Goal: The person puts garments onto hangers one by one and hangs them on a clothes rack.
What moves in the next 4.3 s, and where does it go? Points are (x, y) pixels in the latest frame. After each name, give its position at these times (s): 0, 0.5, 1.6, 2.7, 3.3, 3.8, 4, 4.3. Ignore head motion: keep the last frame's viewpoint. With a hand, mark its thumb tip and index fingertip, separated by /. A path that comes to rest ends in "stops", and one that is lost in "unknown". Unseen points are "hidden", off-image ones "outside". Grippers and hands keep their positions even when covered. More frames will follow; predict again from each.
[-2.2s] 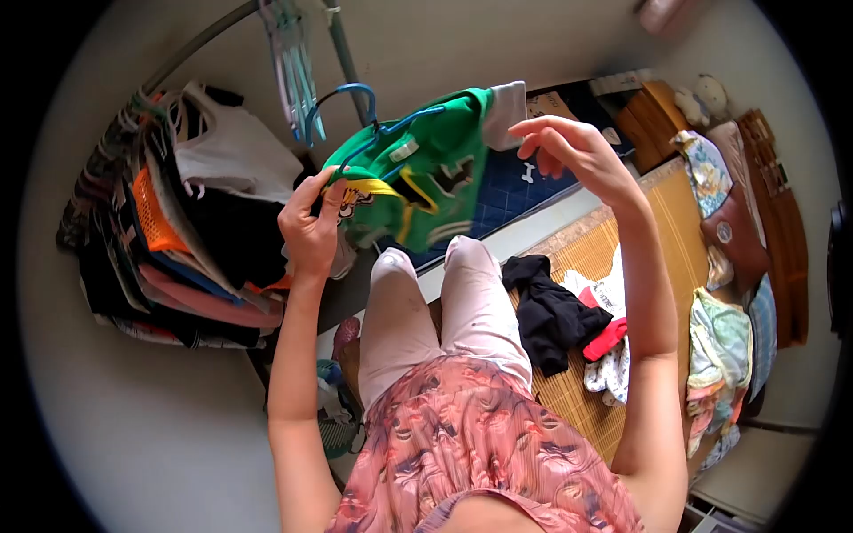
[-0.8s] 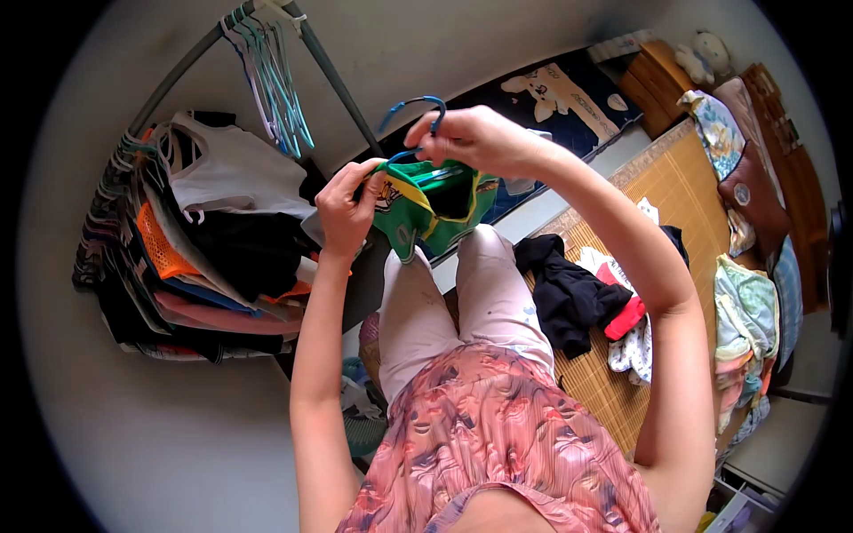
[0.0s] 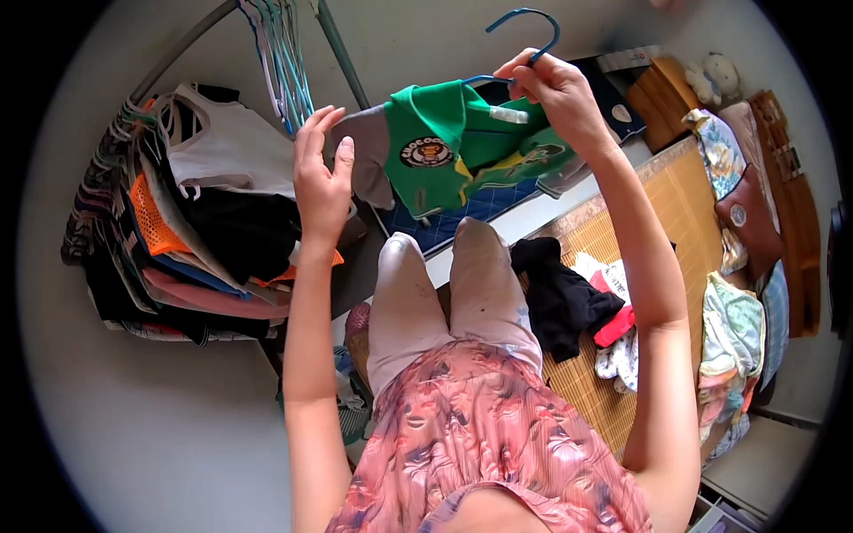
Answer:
green jacket with grey sleeves: (453, 149) (452, 171) (450, 184) (450, 188) (460, 178) (484, 158) (491, 188) (490, 190)
blue clothes hanger: (520, 73) (534, 106) (466, 94) (442, 97) (484, 95) (591, 69) (595, 93) (604, 90)
left hand: (348, 137)/(344, 112) (333, 173)/(333, 166) (435, 115)/(427, 107) (399, 119)/(399, 98) (339, 155)/(346, 144) (358, 172)/(301, 160) (359, 192)/(356, 186) (341, 237)/(338, 230)
right hand: (512, 69)/(499, 74) (534, 101)/(521, 106) (506, 83)/(498, 74) (545, 140)/(541, 134) (566, 158)/(562, 155) (632, 159)/(625, 159) (639, 164)/(634, 162) (642, 162)/(636, 160)

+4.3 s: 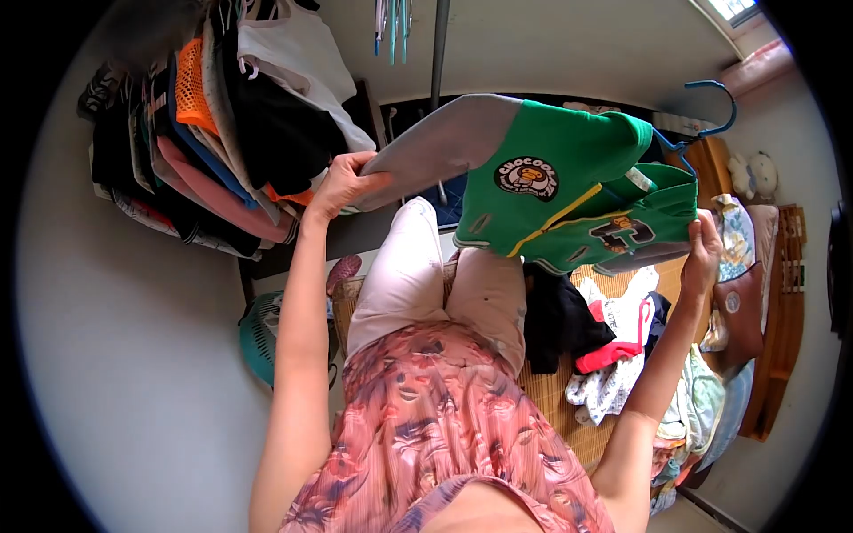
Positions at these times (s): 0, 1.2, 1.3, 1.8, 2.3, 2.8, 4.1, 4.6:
green jacket with grey sleeves: (560, 187) (490, 218) (486, 220) (465, 183) (473, 181) (463, 175) (304, 31) (294, 70)
blue clothes hanger: (682, 145) (562, 197) (536, 190) (464, 102) (478, 115) (429, 74) outside outside
left hand: (388, 175)/(387, 168) (478, 183)/(474, 161) (474, 202)/(470, 190) (411, 130)/(407, 127) (401, 119)/(402, 108) outside/(395, 1) (283, 31)/(271, 8) (382, 5)/outside
right hand: (691, 218)/(685, 215) (626, 251)/(627, 242) (616, 247)/(619, 236) (651, 205)/(652, 199) (598, 230)/(593, 217) (538, 220)/(528, 215) (266, 66)/(266, 52) outside

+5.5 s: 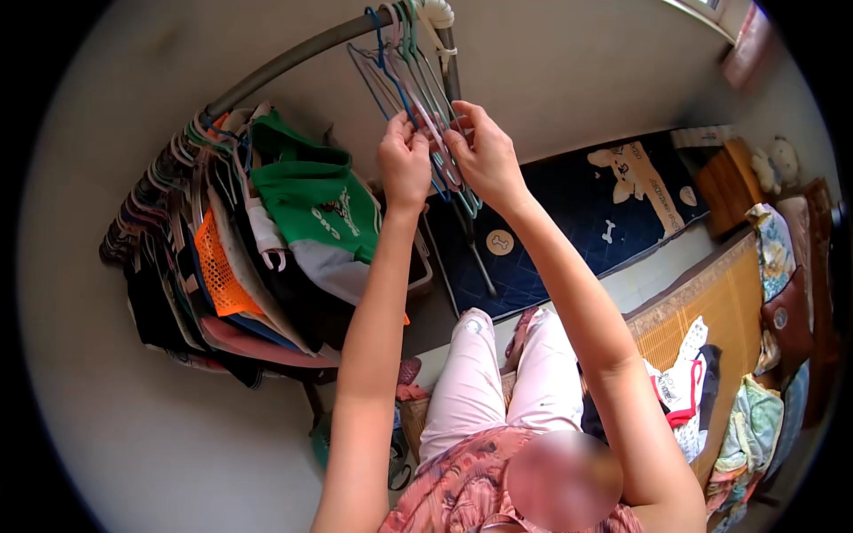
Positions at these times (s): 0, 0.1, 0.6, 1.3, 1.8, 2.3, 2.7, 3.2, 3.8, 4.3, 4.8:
blue clothes hanger: (386, 77) (377, 70) (445, 283) (665, 391) (666, 429) (637, 396) (605, 383) (580, 411) (579, 380) (550, 342) (500, 362)
black football T-shirt: (593, 416) (593, 416) (593, 416) (593, 416) (625, 415) (594, 393) (568, 393) (584, 403) (521, 398) (507, 398) (498, 427)
left hand: (420, 127)/(420, 108) (409, 123)/(407, 104) (499, 348)/(491, 324) (594, 422)/(603, 419) (598, 412)/(615, 392) (568, 369)/(570, 375) (514, 405)/(518, 387) (541, 414)/(546, 392) (481, 395)/(450, 375) (446, 398)/(442, 387) (432, 423)/(453, 405)
right hand: (449, 131)/(459, 107) (447, 135)/(455, 111) (460, 328)/(478, 277) (641, 425)/(644, 415) (670, 429)/(663, 421) (623, 413)/(622, 407) (582, 411)/(596, 393) (567, 444)/(563, 442) (574, 404)/(574, 399) (548, 370)/(534, 354) (482, 387)/(470, 367)

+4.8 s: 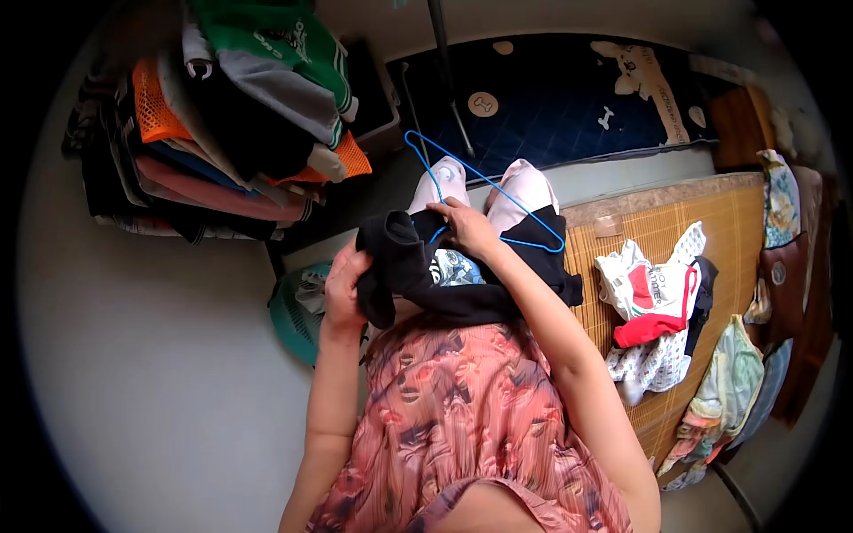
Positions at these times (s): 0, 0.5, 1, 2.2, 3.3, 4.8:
blue clothes hanger: (467, 207) (721, 182) (631, 284) (571, 294) (562, 241) (537, 259)
black football T-shirt: (453, 273) (508, 157) (505, 235) (513, 229) (498, 254) (503, 248)
left hand: (359, 246)/(389, 225) (329, 117)/(325, 85) (370, 234)/(373, 216) (442, 261)/(438, 221) (440, 241)/(434, 229) (470, 248)/(473, 237)
right hand: (444, 235)/(431, 209) (709, 147)/(717, 138) (615, 328)/(621, 309) (544, 321)/(557, 297) (561, 266)/(565, 261) (543, 263)/(548, 258)

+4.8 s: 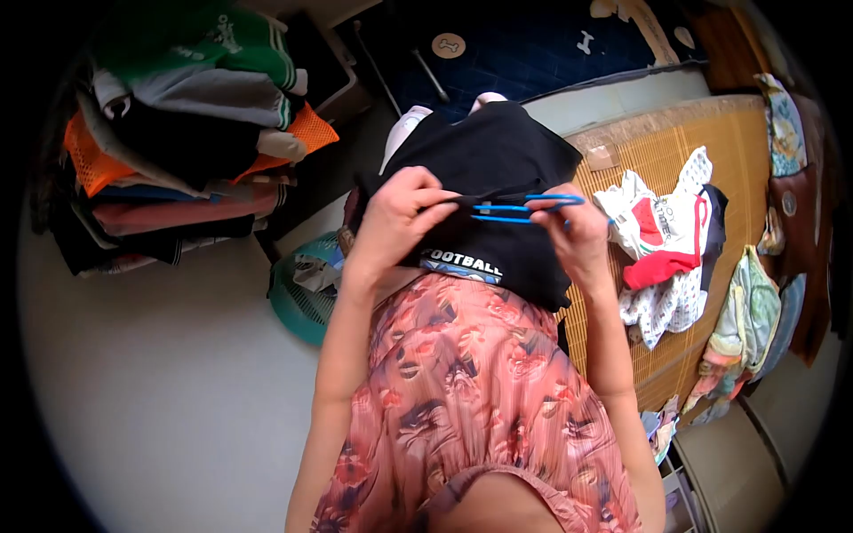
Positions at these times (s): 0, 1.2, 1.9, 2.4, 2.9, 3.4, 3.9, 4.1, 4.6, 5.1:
blue clothes hanger: (526, 208) (530, 209) (457, 182) (425, 181) (409, 180) (466, 139) hidden hidden hidden hidden
black football T-shirt: (480, 207) (466, 208) (506, 216) (496, 210) (494, 204) (486, 199) outside outside outside outside
left hand: (448, 207)/(449, 194) (359, 217)/(363, 209) (426, 198)/(420, 188) (403, 196)/(402, 189) (386, 194)/(380, 191) (440, 158)/(437, 139) unknown
right hand: (535, 212)/(539, 206) (519, 211)/(521, 208) (597, 161)/(596, 149) (541, 205)/(537, 191) (579, 168)/(565, 174) (537, 132)/(538, 125) unknown

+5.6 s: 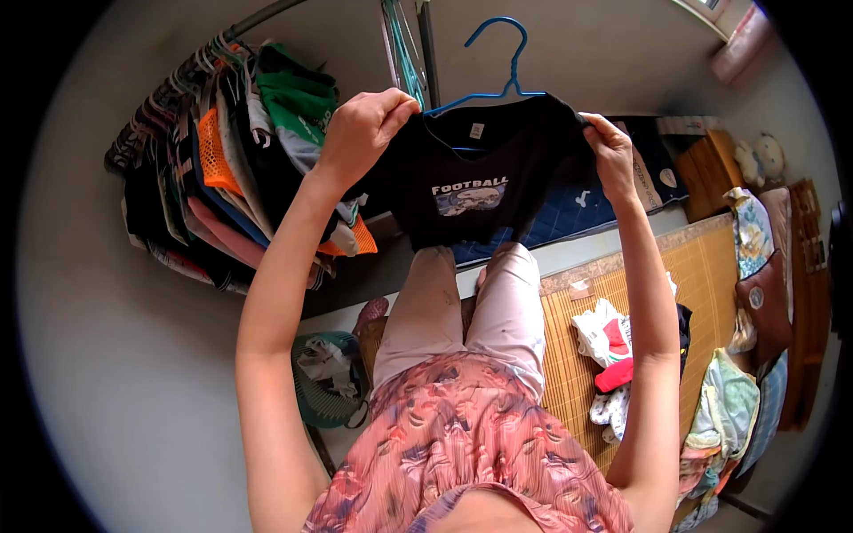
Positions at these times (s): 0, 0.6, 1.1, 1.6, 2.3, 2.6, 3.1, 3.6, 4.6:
blue clothes hanger: (510, 88) (500, 93) (441, 81) (478, 104) (429, 90) (412, 96) (330, 18) (266, 26) hidden
black football T-shirt: (473, 176) (462, 180) (458, 176) (451, 188) (434, 181) (430, 193) (378, 131) (312, 90) (347, 129)
left hand: (412, 107)/(407, 107) (400, 118)/(399, 113) (384, 123)/(383, 117) (405, 123)/(407, 117) (380, 118)/(382, 105) (380, 111)/(380, 94) (320, 147)/(318, 139) (289, 73)/(289, 51) (498, 257)/(506, 255)
right hand: (581, 126)/(571, 114) (569, 132)/(560, 121) (593, 130)/(589, 125) (486, 106)/(467, 104) (492, 131)/(481, 95) (499, 185)/(491, 168) (379, 89)/(381, 80) (307, 99)/(302, 78) (488, 270)/(494, 263)

